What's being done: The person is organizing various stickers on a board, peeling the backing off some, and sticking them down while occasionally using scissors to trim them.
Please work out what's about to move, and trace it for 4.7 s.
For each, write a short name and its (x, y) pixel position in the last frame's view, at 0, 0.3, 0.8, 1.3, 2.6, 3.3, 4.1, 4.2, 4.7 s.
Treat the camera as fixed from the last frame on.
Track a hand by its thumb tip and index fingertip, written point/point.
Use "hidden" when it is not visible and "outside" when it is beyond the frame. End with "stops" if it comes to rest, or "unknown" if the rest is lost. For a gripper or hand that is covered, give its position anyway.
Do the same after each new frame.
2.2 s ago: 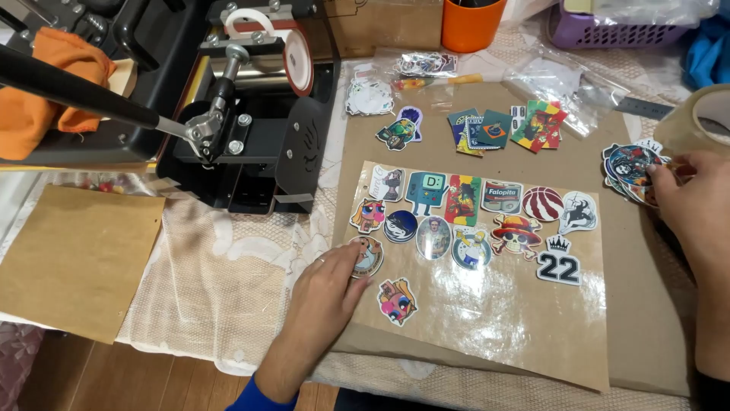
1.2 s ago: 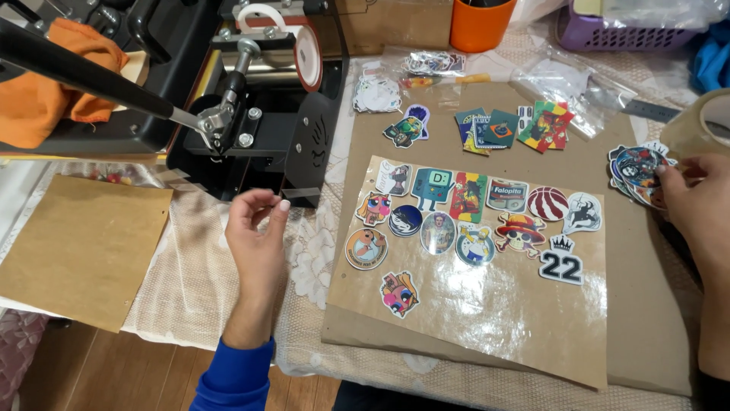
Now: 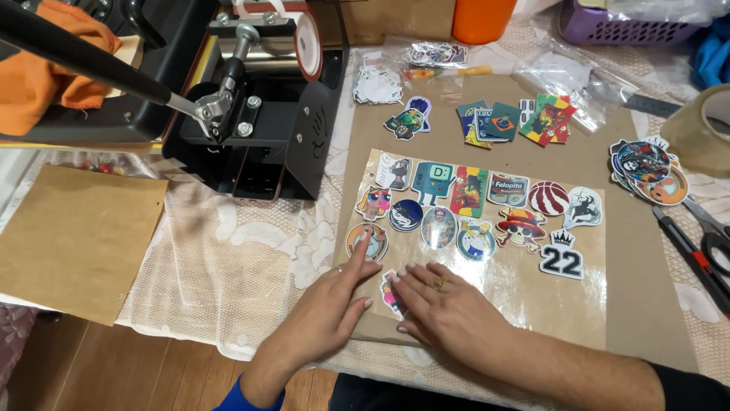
pink doll sticker: (392, 293) (400, 340) (445, 304) (455, 318) (495, 287) stops
stack of round stickers: (646, 170) (646, 170) (646, 170) (646, 170) (646, 170) (672, 144) (491, 227) (490, 229) (497, 224)
left hand: (371, 302)/(366, 234) (364, 294)/(362, 236) (367, 296)/(366, 236) (373, 295)/(371, 240) (474, 242)/(483, 207) (475, 243)/(483, 206) (478, 235)/(444, 174) (472, 233)/(432, 166) (469, 223)/(435, 166)
right hand: (398, 326)/(393, 282) (416, 354)/(399, 332) (471, 296)/(454, 303) (481, 312)/(455, 317) (514, 247)/(517, 226) (684, 165)/(675, 158) (495, 253)/(485, 220) (491, 257)/(480, 229) (508, 248)/(501, 223)

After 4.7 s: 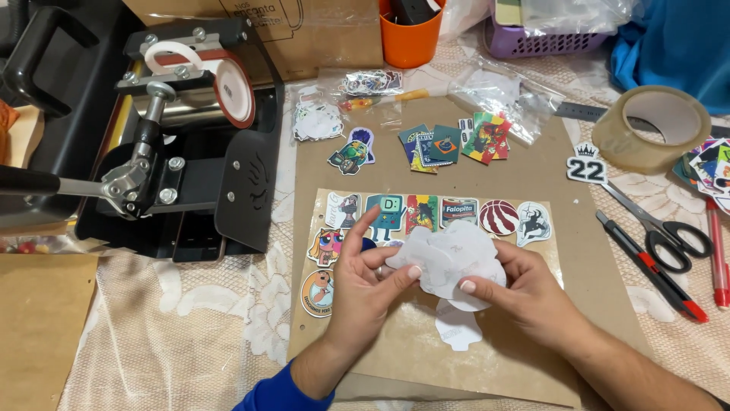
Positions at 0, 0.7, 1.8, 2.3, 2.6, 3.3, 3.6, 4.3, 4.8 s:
stack of round stickers: (449, 264) (419, 280) (416, 261) (429, 267) (430, 262) (430, 284) (430, 289) (452, 320) (453, 309)
left hand: (419, 270)/(379, 208) (425, 286)/(395, 226) (414, 272)/(378, 222) (425, 282)/(380, 221) (421, 276)/(386, 220) (438, 297)/(415, 236) (436, 298)/(409, 233) (457, 333)/(432, 242) (451, 320)/(431, 238)
right hand: (464, 285)/(455, 256) (470, 297)/(444, 274) (472, 270)/(467, 246) (483, 268)/(477, 248) (479, 260)/(480, 246) (451, 286)/(452, 251) (481, 283)/(451, 258) (464, 300)/(460, 299) (468, 291)/(465, 285)

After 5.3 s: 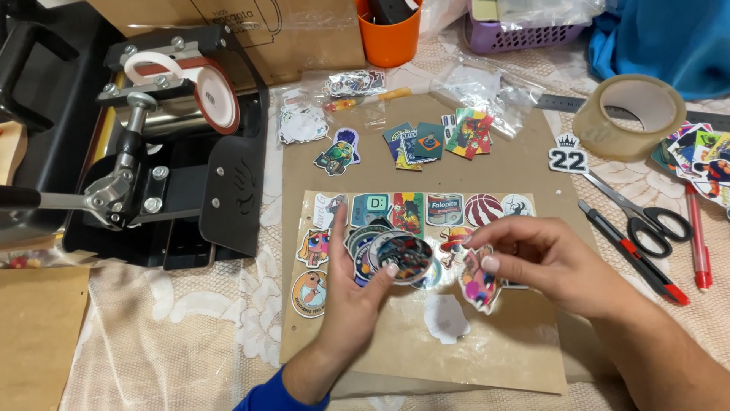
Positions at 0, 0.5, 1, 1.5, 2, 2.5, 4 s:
pink doll sticker: (446, 319) (446, 319) (446, 319) (444, 312) (388, 228) (358, 174) (358, 174)
pink doll sticker: (480, 280) (471, 371) (514, 356) (508, 231) (507, 228) (465, 351) (454, 331)
stack of round stickers: (391, 256) (503, 204) (560, 167) stops
left hand: (394, 265)/(341, 207) (490, 220)/(463, 128) (549, 173)/(536, 74) (465, 409)/(463, 322) (388, 215)/(345, 142) (372, 158)/(370, 151) (456, 253)/(453, 252)
right hand: (484, 265)/(467, 249) (437, 382)/(421, 364) (453, 361)/(449, 346) (484, 215)/(481, 222) (505, 203)/(494, 189) (449, 351)/(432, 327) (521, 234)/(531, 236)

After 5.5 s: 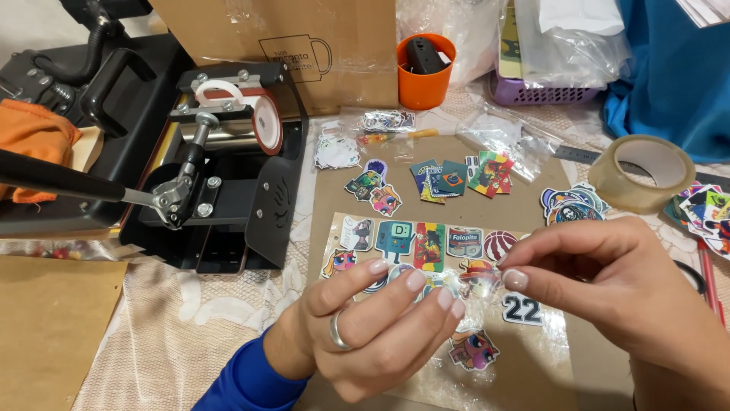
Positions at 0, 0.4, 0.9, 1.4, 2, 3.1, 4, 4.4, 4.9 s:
black-handled scissors: (688, 274) (688, 274) (688, 274) (688, 274) (688, 274) (688, 274) (688, 274) (688, 274) (665, 262)
strip of clear tape: (479, 280) (481, 279) (470, 265) (469, 271) (475, 277) (464, 251) (468, 244) (467, 263) (462, 279)
left hand: (447, 318)/(460, 308) (453, 299)/(451, 296) (440, 267)/(425, 211) (446, 275)/(446, 264) (437, 262)/(447, 261) (446, 256)/(445, 250) (441, 253)/(449, 241) (445, 283)/(453, 263) (438, 286)/(445, 278)
right hand: (506, 278)/(501, 275) (513, 279)/(508, 278) (495, 273)/(502, 265) (525, 288)/(494, 274) (596, 335)/(518, 280) (501, 289)/(486, 237) (577, 228)/(588, 140) (670, 333)/(678, 302) (667, 280)/(649, 250)

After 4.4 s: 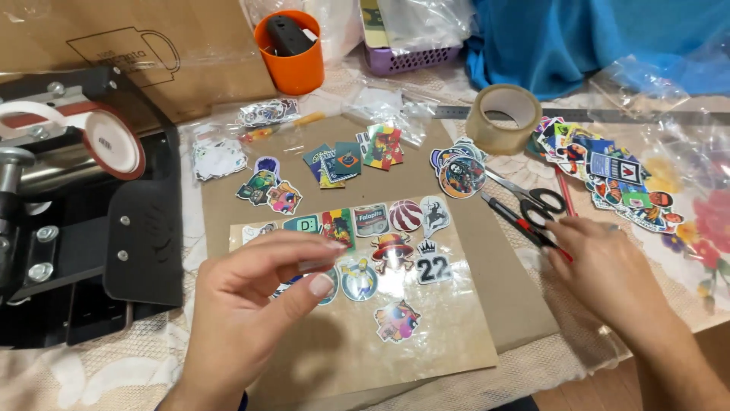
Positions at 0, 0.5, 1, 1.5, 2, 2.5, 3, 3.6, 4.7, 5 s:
pink doll sticker: (397, 321) (397, 321) (397, 321) (397, 321) (397, 321) (397, 321) (397, 321) (397, 312) (425, 332) (428, 326)
black-handled scissors: (528, 199) (526, 197) (581, 240) (376, 350) (397, 323) (399, 298) (520, 241) (533, 241) stops
strip of clear tape: (348, 253) (344, 272) (341, 270) (371, 277) (377, 271) (363, 276) (268, 242) (119, 252) (453, 402) (457, 382)
left hand: (330, 281)/(335, 257) (320, 288)/(326, 278) (323, 292)/(327, 247) (359, 290)/(361, 275) (364, 280)/(366, 268) (355, 280)/(348, 251) (246, 249)/(131, 213) (113, 269)/outside outside (424, 394)/(435, 392)
right hand: (549, 253)/(550, 225) (539, 208)/(523, 186) (545, 246)/(567, 207) (362, 377)/(382, 336) (373, 346)/(381, 309) (395, 294)/(401, 272) (527, 269)/(527, 225) (403, 328)/(403, 293) (449, 383)/(450, 362) (450, 361)/(439, 357)

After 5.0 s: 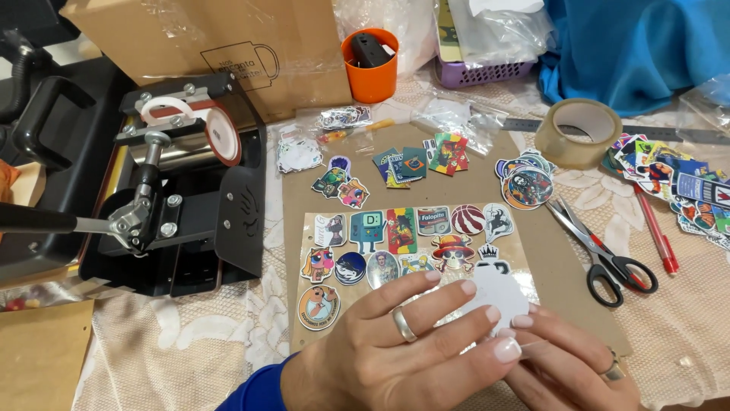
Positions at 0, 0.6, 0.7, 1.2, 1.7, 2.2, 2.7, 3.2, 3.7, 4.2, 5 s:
pink doll sticker: (497, 299) (506, 302) (503, 304) (498, 301) (524, 301) (512, 307) (514, 316) (422, 268) (332, 308) (318, 306) (330, 310)
strip of clear tape: (525, 346) (519, 341) (518, 340) (513, 335) (505, 325) (501, 322) (502, 314) hidden hidden hidden hidden
left hand: (491, 356)/(504, 350) (444, 331)/(483, 304) (424, 311)/(417, 241) (484, 349)/(496, 340) (439, 330)/(495, 314) (463, 334)/(470, 319) (465, 359)/(466, 351) (342, 300)/(258, 260) (357, 347)/(318, 305) (356, 342)/(319, 303) (350, 349)/(326, 296)
right hand: (507, 353)/(497, 346) (506, 346)/(492, 346) (498, 346)/(488, 348) (503, 354)/(493, 341) (521, 355)/(513, 332) (517, 359)/(509, 336) (517, 360)/(517, 342) (466, 257)/(459, 250) (355, 288)/(355, 256) (359, 285)/(358, 259) (355, 286)/(351, 268)

